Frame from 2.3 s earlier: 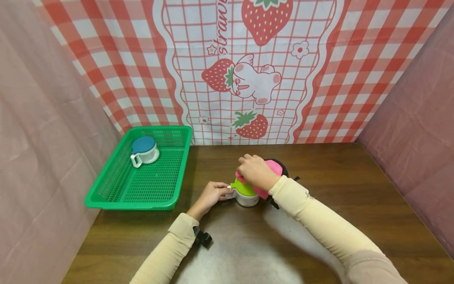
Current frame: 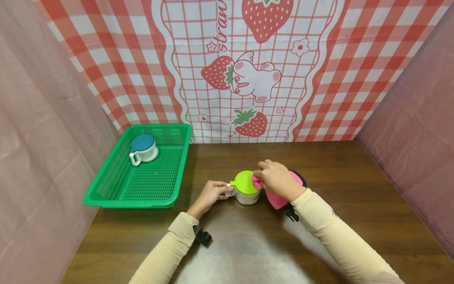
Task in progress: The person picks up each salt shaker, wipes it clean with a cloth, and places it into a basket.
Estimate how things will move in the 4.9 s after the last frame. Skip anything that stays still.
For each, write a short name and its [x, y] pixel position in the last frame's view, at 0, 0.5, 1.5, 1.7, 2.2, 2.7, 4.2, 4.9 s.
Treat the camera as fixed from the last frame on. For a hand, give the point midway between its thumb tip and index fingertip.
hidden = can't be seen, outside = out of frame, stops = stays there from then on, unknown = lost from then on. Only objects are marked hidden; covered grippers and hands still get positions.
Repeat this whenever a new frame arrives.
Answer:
pink cloth with black edge: [279, 192] [278, 196] [269, 193] [267, 188] [266, 177] [266, 171] [276, 187] [279, 197]
right hand: [263, 178] [262, 182] [247, 185] [243, 186] [241, 181] [243, 176] [260, 174] [260, 180]

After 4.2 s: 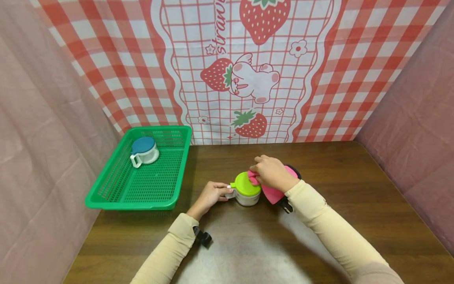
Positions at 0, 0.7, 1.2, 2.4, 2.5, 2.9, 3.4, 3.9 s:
pink cloth with black edge: [276, 188] [279, 197] [277, 201] [282, 205] [282, 205] [287, 206] [293, 207] [297, 209]
right hand: [260, 174] [260, 181] [261, 184] [269, 183] [271, 183] [276, 183] [281, 184] [286, 186]

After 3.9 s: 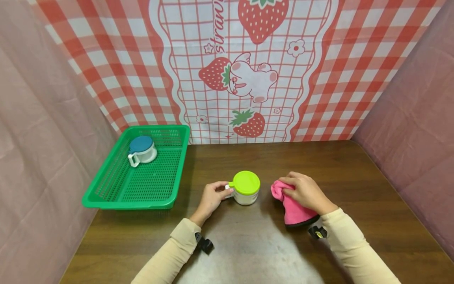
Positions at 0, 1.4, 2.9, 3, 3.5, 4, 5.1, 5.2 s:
salt shaker with lime-green lid: [245, 188] [244, 186] [242, 182] [241, 182] [238, 177] [235, 172] [223, 159] [222, 158]
left hand: [237, 187] [235, 185] [231, 181] [230, 180] [227, 175] [224, 171] [212, 159] [211, 158]

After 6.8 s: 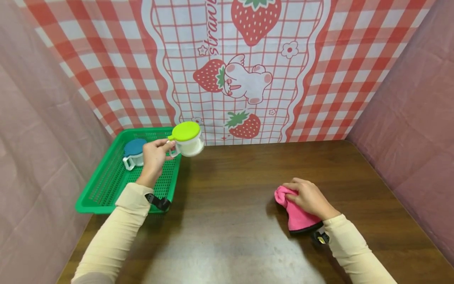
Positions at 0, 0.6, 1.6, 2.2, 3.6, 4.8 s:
salt shaker with lime-green lid: [187, 139] [176, 135] [164, 133] [162, 135] [161, 137] [163, 143]
left hand: [178, 139] [168, 136] [156, 136] [154, 136] [154, 139] [157, 144]
right hand: [287, 190] [288, 190] [284, 194] [283, 198] [286, 202] [288, 198]

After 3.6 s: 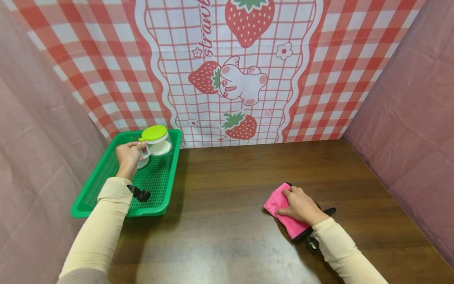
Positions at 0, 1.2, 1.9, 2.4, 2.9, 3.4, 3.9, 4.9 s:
salt shaker with lime-green lid: [157, 140] [159, 145] [160, 147] [161, 149] [162, 149] [163, 150] [162, 151] [161, 153]
left hand: [150, 141] [153, 146] [156, 147] [157, 148] [157, 149] [158, 149] [159, 152] [156, 158]

